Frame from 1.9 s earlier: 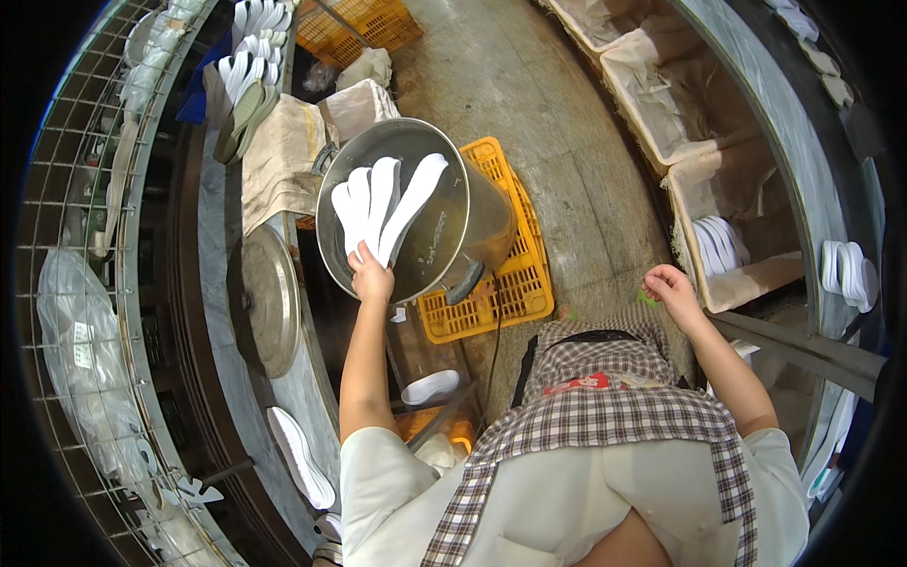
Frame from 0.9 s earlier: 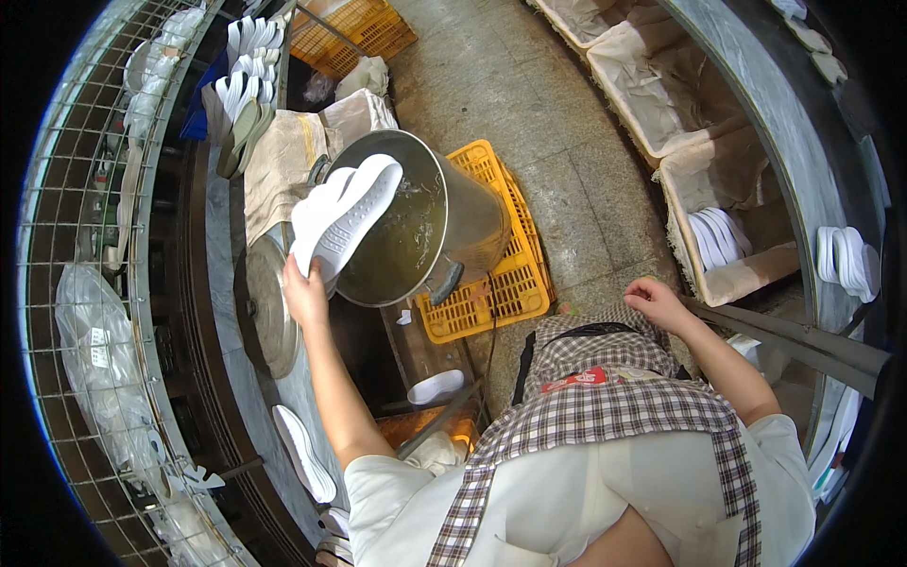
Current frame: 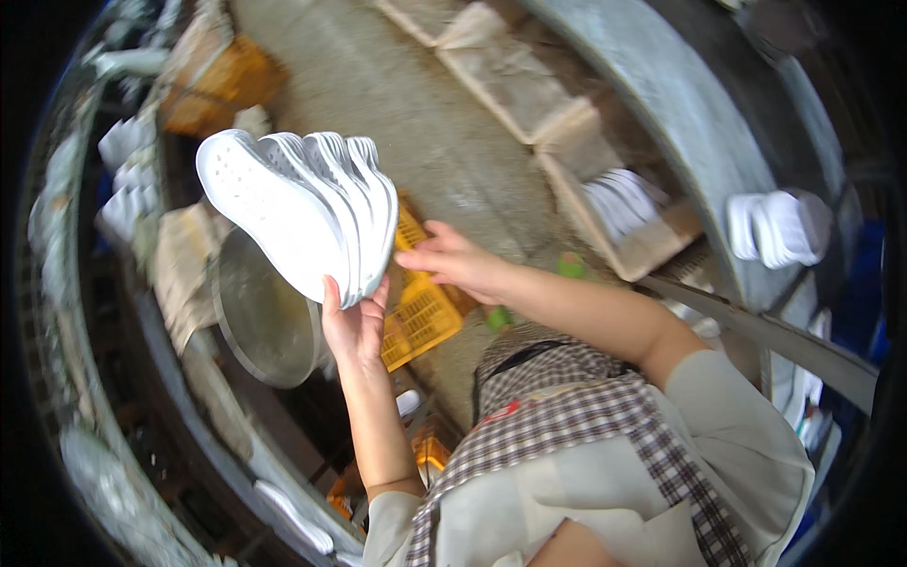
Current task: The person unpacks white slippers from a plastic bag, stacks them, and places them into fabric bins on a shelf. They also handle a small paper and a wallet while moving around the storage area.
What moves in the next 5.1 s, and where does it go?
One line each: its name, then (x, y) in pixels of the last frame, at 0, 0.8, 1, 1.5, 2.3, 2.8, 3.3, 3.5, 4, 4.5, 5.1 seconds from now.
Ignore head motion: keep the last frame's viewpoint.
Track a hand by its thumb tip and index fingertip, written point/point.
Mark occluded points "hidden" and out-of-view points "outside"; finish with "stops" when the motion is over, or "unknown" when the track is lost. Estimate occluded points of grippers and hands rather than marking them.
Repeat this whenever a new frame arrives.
bunch of white shoe soles: (308, 213) (651, 160) (663, 161) (646, 150) (636, 158) (627, 171) (623, 174) (629, 167) stops
left hand: (322, 276)/(341, 255) (564, 255)/(550, 245) (533, 310)/(522, 305) (566, 322)/(561, 317) (563, 316)/(563, 317) (562, 320)/(562, 320) (563, 314)/(564, 315) (562, 317)/(563, 318) stops
right hand: (407, 259)/(427, 233) (652, 201)/(662, 204) (670, 180)/(694, 167) (660, 166)/(670, 139) (615, 171)/(619, 159) (617, 147)/(613, 128) (606, 162)/(604, 144) (595, 163)/(597, 144) (627, 142)/(631, 120) (626, 147)/(628, 118) (616, 148)/(614, 135)

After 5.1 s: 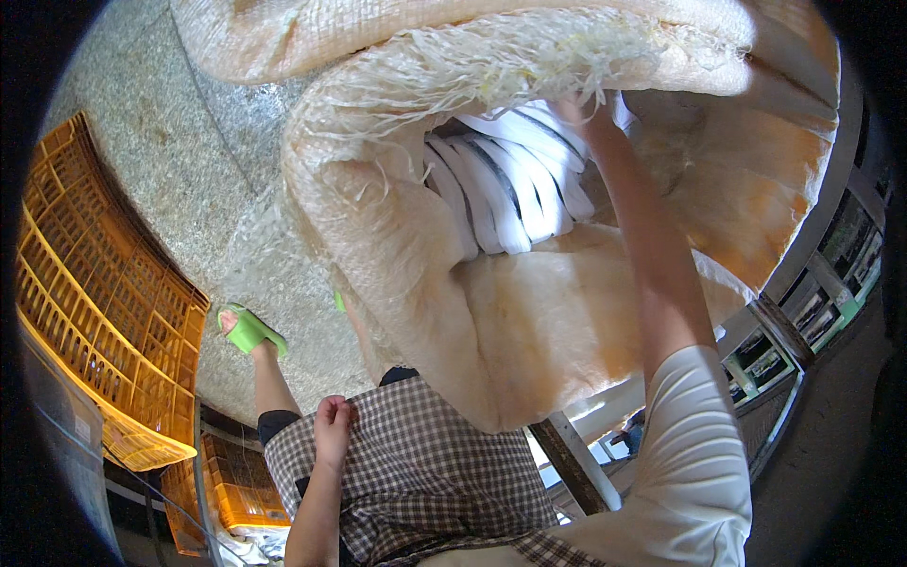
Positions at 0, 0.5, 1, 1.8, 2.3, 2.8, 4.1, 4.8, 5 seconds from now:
bunch of white shoe soles: (546, 125) (550, 131) (545, 121) (525, 115) (562, 114) stops
left hand: (344, 403)/(347, 401) (344, 403)/(345, 402) (339, 403)/(341, 401) (341, 404)/(342, 403) (299, 446)/(302, 443) (257, 554)/(253, 544) unknown
right hand: (548, 82)/(557, 54) (591, 83)/(606, 51) (625, 107)/(671, 79) (565, 95)/(601, 78) (759, 338)/(749, 255) unknown

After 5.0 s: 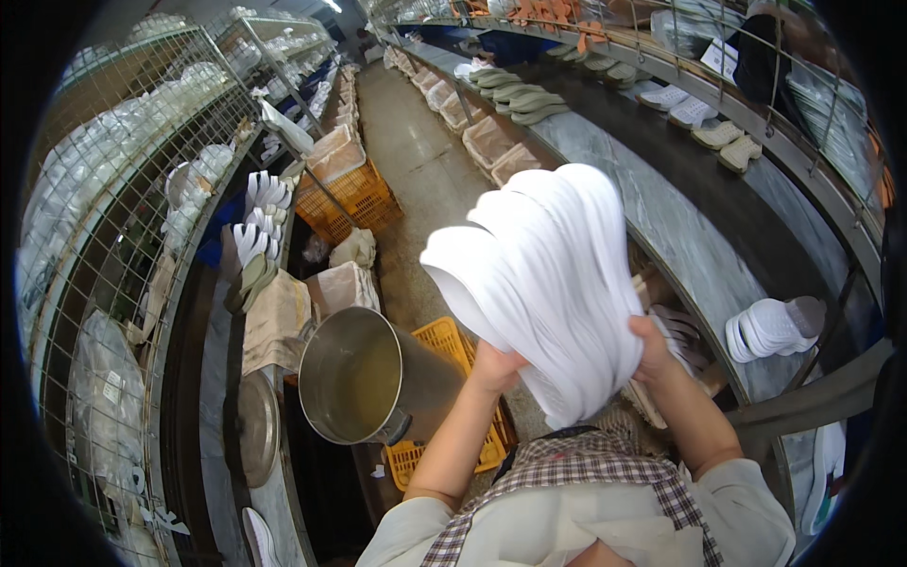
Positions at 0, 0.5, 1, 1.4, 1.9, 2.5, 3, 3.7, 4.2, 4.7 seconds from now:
stack of white shoe soles: (574, 283) (543, 345) (555, 378) (557, 378) (550, 355) (541, 321) (541, 297) (531, 354) (558, 319) (555, 334)
pair of white soles with grey-green tread: (496, 301) (491, 338) (512, 369) (513, 370) (496, 349) (469, 349) (466, 365) (457, 366) stops
left hand: (527, 341)/(520, 294) (483, 334)/(512, 323) (508, 348)/(532, 348) (512, 350)/(536, 351) (495, 348)/(514, 335) (489, 355)/(496, 334) (497, 363)/(509, 346) (469, 352)/(502, 343) (451, 367)/(485, 354) (437, 362)/(479, 335)
right hand: (629, 320)/(598, 293) (570, 303)/(535, 322) (577, 335)/(547, 364) (580, 338)/(548, 367) (577, 341)/(562, 329) (560, 370)/(568, 310) (574, 363)/(582, 286) (565, 381)/(552, 325) (605, 334)/(568, 321) (600, 358)/(562, 356)

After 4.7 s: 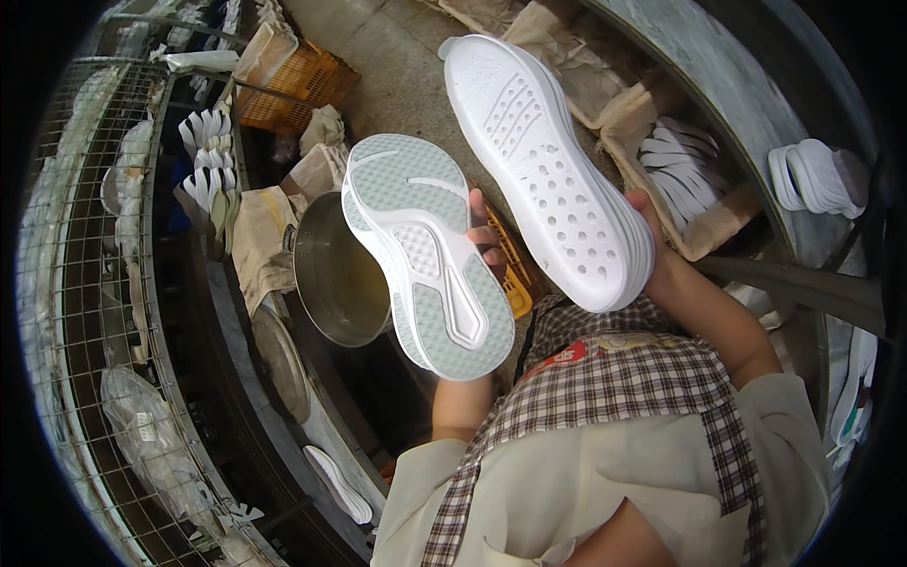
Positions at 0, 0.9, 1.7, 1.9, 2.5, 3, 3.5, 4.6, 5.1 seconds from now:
stack of white shoe soles: (550, 176) (589, 172) (770, 118) (769, 115) (786, 112) stops
pair of white soles with grey-green tread: (425, 255) (441, 207) (479, 213) (481, 217) (562, 262) (683, 164) (702, 128) (691, 129) (691, 129)
left hand: (408, 242)/(449, 192) (456, 190)/(489, 181) (481, 214)/(521, 209) (483, 220)/(517, 216) (550, 269)/(566, 226) (572, 313)/(557, 283) (602, 365)/(576, 359) (582, 352)/(582, 350) (542, 260)/(532, 272)
right hand: (618, 195)/(568, 198) (641, 198)/(596, 192) (758, 156)/(735, 113) (740, 174)/(728, 143) (612, 248)/(616, 208) (710, 190)/(716, 172) (720, 131)/(718, 116) (630, 185)/(632, 165) (629, 262)/(635, 261)

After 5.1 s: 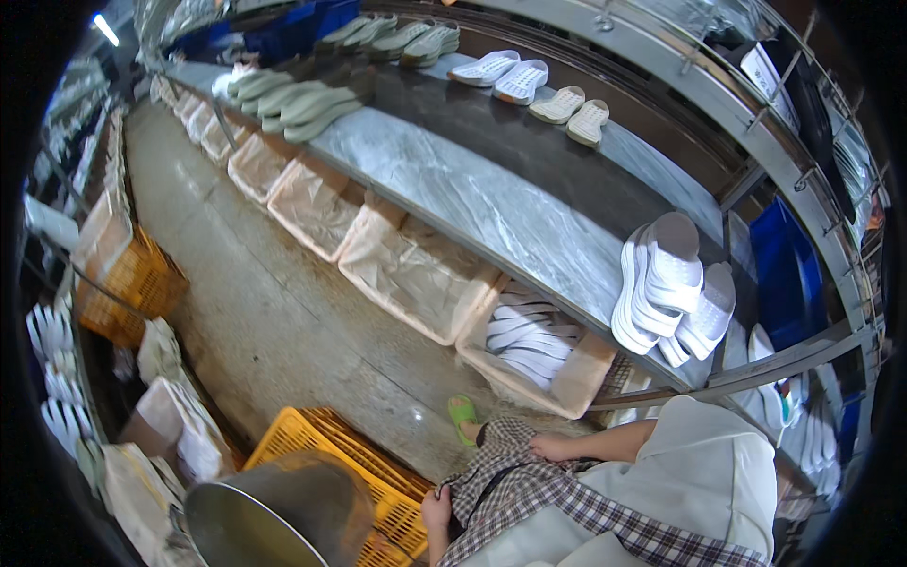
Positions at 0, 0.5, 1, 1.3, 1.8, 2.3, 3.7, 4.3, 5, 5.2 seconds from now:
left hand: (445, 487)/(438, 498) (375, 420)/(369, 431) (314, 357)/(308, 356) (283, 343)/(283, 347) (349, 394)/(346, 396) (486, 533)/(486, 535) (723, 520)/(721, 519) (755, 531)/(755, 530) (770, 548)/(769, 546) (771, 562)/(770, 561)
right hand: (528, 453)/(531, 449) (432, 373)/(459, 384) (373, 325)/(388, 323) (344, 318)/(340, 296) (367, 331)/(362, 326) (397, 444)/(394, 438) unknown

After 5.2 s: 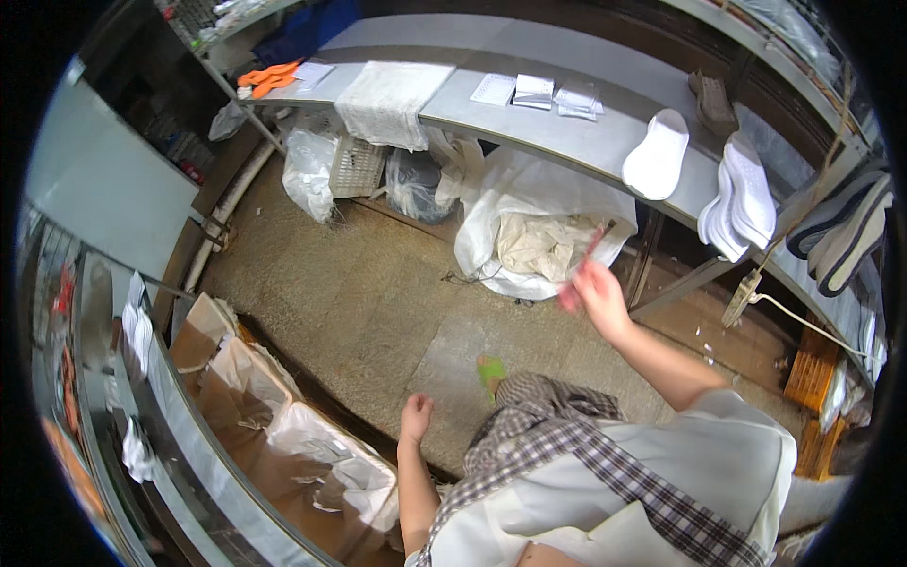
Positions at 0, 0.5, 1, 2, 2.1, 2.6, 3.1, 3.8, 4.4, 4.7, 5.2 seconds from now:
red pen: (587, 261) (309, 92) (237, 95) (214, 106) (218, 97) (237, 71) (296, 64) (312, 37) (324, 46) (302, 44) (255, 98)
white printed paper slip: (315, 77) (315, 77) (315, 77) (315, 77) (315, 77) (315, 77) (324, 71) (331, 64) (340, 78) (323, 67) (281, 128)
white printed paper slip: hidden hidden hidden hidden hidden hidden (315, 83) (325, 76) (311, 64) (288, 85) (280, 129)
dark carbon paper sheet: hidden hidden hidden hidden (316, 73) (316, 73) (316, 73) (331, 64) (319, 58) (291, 86) (258, 122)
left hand: (430, 403)/(427, 401) (354, 408)/(355, 410) (310, 272)/(321, 274) (268, 218)/(278, 225) (261, 210)/(272, 218) (273, 180)/(280, 180) (291, 93)/(294, 87) (315, 88)/(319, 81) (295, 58)/(300, 59) (280, 71)/(284, 73) (290, 111)/(294, 113)
right hand: (580, 281)/(576, 277) (363, 118)/(359, 118) (283, 108)/(280, 107) (244, 117)/(245, 115) (244, 115)/(246, 113) (270, 76)/(270, 77) (319, 86)/(326, 78) (337, 47)/(343, 50) (347, 65)/(352, 64) (329, 61)/(334, 58) (292, 120)/(306, 121)

